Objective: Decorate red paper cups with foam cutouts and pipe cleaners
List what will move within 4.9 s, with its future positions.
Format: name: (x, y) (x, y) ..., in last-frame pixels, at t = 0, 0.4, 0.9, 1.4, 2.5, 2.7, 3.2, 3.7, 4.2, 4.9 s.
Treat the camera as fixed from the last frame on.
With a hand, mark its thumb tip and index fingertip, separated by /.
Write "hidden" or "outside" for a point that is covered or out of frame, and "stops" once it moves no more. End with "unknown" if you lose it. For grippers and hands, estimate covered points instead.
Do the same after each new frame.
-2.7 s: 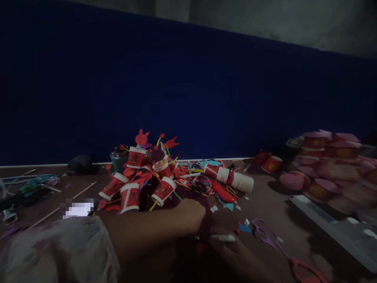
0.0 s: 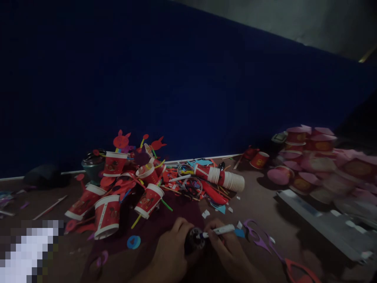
white marker pen: (219, 231) (216, 238) (201, 256) (200, 214) (217, 205) (217, 206) (217, 213) (217, 217) (212, 222) (212, 226)
small clear tape roll: (196, 239) (196, 239) (194, 235) hidden (188, 216) (191, 221) (193, 225) stops
left hand: (200, 251)/(198, 232) (201, 250)/(197, 231) (190, 246)/(196, 230) (197, 251)/(193, 230) (189, 224)/(185, 208) (189, 228)/(188, 209) (195, 233)/(193, 216) stops
right hand: (209, 229)/(208, 239) (206, 236)/(202, 241) (199, 248)/(194, 247) (197, 223)/(200, 234) (215, 202)/(209, 201) (212, 201)/(208, 204) (210, 207)/(208, 215) (208, 213)/(203, 221) (203, 219)/(200, 227) (203, 224)/(199, 227)

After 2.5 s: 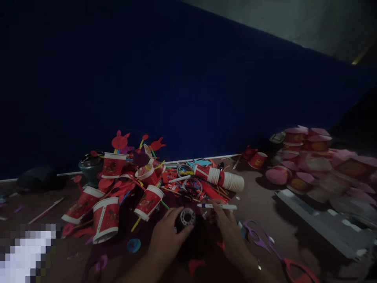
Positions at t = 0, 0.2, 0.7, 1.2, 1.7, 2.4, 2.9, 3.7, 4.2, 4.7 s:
white marker pen: (217, 206) (217, 207) (217, 214) (218, 218) (213, 223) (213, 227) (207, 243) (199, 205) (208, 233) (224, 213)
small clear tape roll: (188, 217) (191, 222) (193, 226) (193, 226) (194, 226) (194, 226) (193, 225) (195, 228) (192, 224) (183, 213)
left hand: (190, 225)/(185, 209) (189, 229)/(189, 210) (196, 234)/(193, 217) (194, 235)/(192, 216) (195, 235)/(193, 218) (195, 234)/(193, 216) (193, 237)/(192, 217) (194, 236)/(192, 216) (196, 236)/(193, 217) (185, 218)/(181, 206)
right hand: (215, 203)/(209, 202) (212, 202)/(209, 205) (210, 208)/(209, 216) (209, 214)/(204, 222) (203, 221)/(200, 228) (204, 225)/(199, 228) (200, 236)/(194, 237) (195, 211)/(197, 221) (199, 230)/(194, 232) (217, 209)/(211, 218)

